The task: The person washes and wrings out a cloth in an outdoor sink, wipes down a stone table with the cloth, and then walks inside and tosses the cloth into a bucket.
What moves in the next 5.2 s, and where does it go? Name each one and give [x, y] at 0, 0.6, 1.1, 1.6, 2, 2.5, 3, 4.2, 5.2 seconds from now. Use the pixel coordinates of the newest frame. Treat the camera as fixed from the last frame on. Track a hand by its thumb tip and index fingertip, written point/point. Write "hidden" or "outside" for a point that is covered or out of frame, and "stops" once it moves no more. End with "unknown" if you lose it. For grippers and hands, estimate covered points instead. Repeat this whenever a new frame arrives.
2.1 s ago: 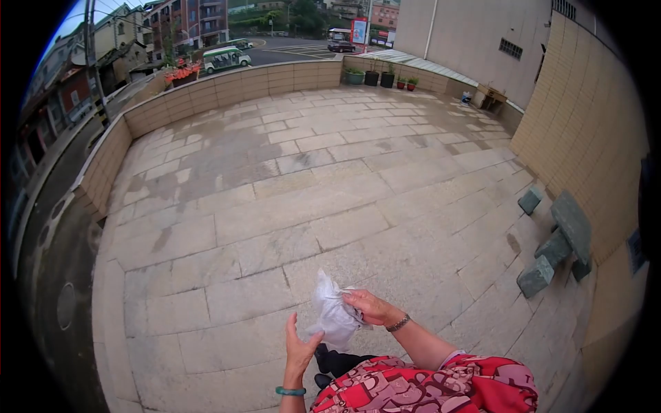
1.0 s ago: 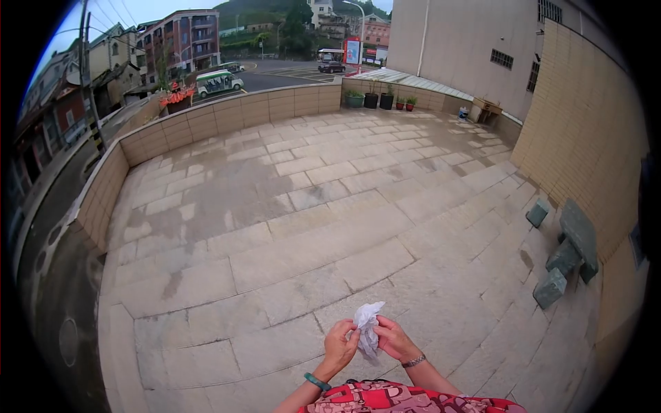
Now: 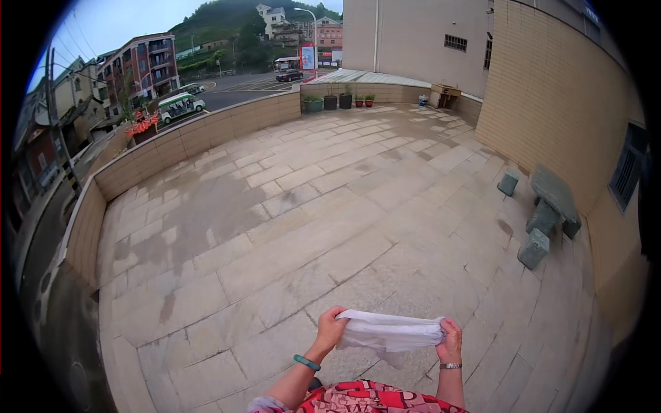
white cloth: [390, 333] [406, 345] [426, 327] [420, 341] [424, 341] [432, 340] [433, 344] [405, 314] [391, 316]
left hand: [348, 316]/[351, 314] [380, 319]/[378, 316] [393, 311]/[390, 308] [391, 316]/[389, 312] [395, 319]/[393, 320] [421, 323]/[415, 327] [408, 343]/[401, 338] [360, 295]/[357, 283] [359, 284]/[351, 279]
right hand: [441, 321]/[441, 320] [447, 346]/[452, 329] [469, 329]/[467, 327] [466, 339]/[465, 334] [469, 340]/[467, 336] [452, 336]/[455, 320] [464, 324]/[462, 323] [467, 315]/[470, 310] [457, 310]/[454, 311]

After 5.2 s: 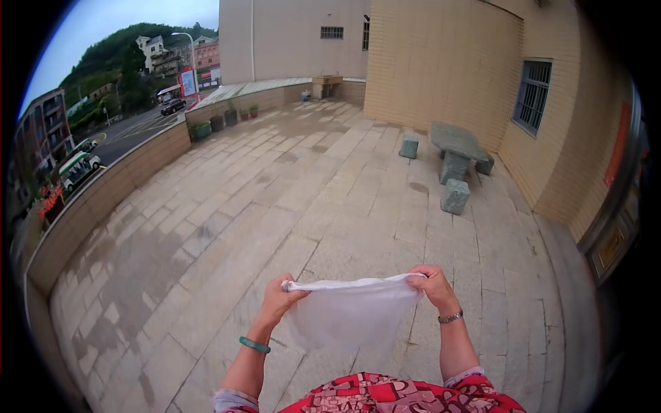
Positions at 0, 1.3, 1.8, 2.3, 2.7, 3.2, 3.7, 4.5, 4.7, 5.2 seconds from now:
white cloth: [351, 310] [355, 292] [328, 304] [312, 307] [341, 329] [358, 335] [397, 323] [460, 327] [460, 320] [474, 294]
left hand: [307, 294]/[298, 292] [347, 277]/[356, 276] [293, 277]/[305, 273] [271, 281]/[285, 276] [303, 326]/[315, 328] [326, 345]/[333, 356] [373, 322]/[383, 319] [421, 327]/[423, 331] [418, 324]/[419, 327] [427, 295]/[429, 297]
right hand: [409, 279]/[407, 282] [330, 330]/[331, 303] [351, 319]/[350, 310] [346, 331]/[345, 312] [369, 319]/[369, 301] [375, 320]/[376, 303] [436, 319]/[432, 307] [487, 318]/[483, 312] [487, 313]/[485, 305] [492, 292]/[492, 290]

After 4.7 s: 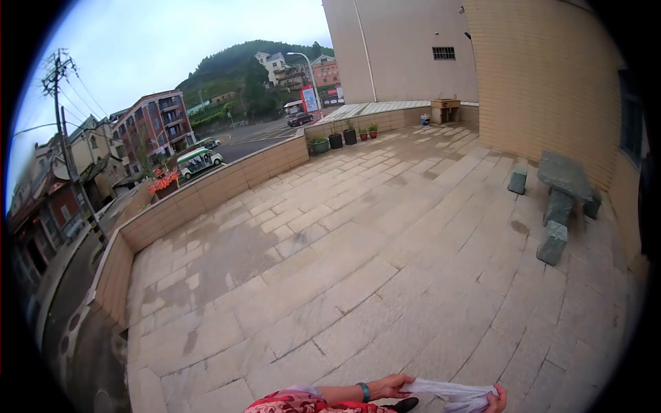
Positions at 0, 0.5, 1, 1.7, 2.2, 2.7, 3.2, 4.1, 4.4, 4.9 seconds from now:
white cloth: [455, 394] [502, 370] outside hidden hidden hidden hidden hidden hidden hidden
left hand: [413, 379]/[414, 382] [447, 353]/[449, 356] [503, 360]/[504, 363] [589, 373]/[588, 377] unknown
right hand: [487, 400]/[491, 390] [522, 375]/[525, 372] outside unknown

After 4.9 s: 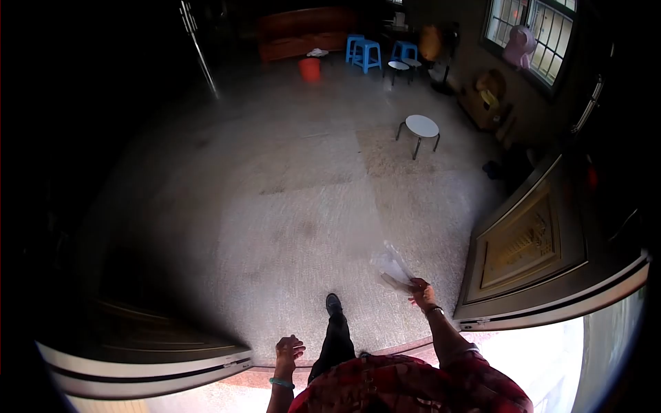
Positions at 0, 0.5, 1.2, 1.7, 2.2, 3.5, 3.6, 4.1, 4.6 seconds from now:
white cloth: [393, 267] [317, 208] [250, 154] [180, 180] [133, 201] hidden hidden hidden hidden
left hand: [293, 335]/[296, 340] [244, 227]/[245, 230] [161, 251]/[165, 252] [74, 239]/[80, 240] [30, 253]/[33, 253] unknown
right hand: [410, 287]/[411, 280] [406, 282]/[409, 286] [255, 152]/[257, 151] [201, 192]/[202, 191] [135, 193]/[136, 193] [111, 222]/[115, 223] [118, 218]/[122, 219] unknown

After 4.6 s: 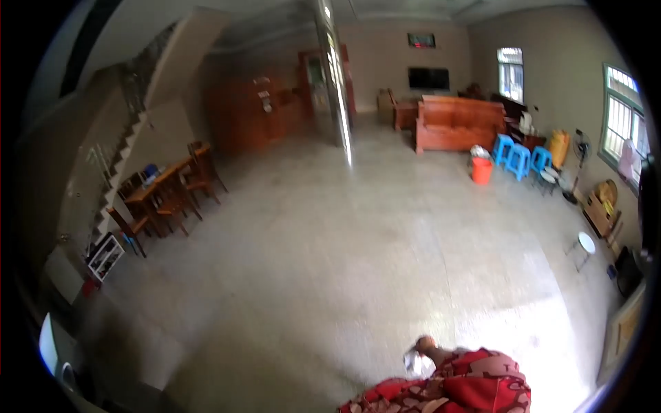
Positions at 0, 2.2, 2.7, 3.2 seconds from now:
white cloth: hidden [492, 230] [488, 201] [490, 188]

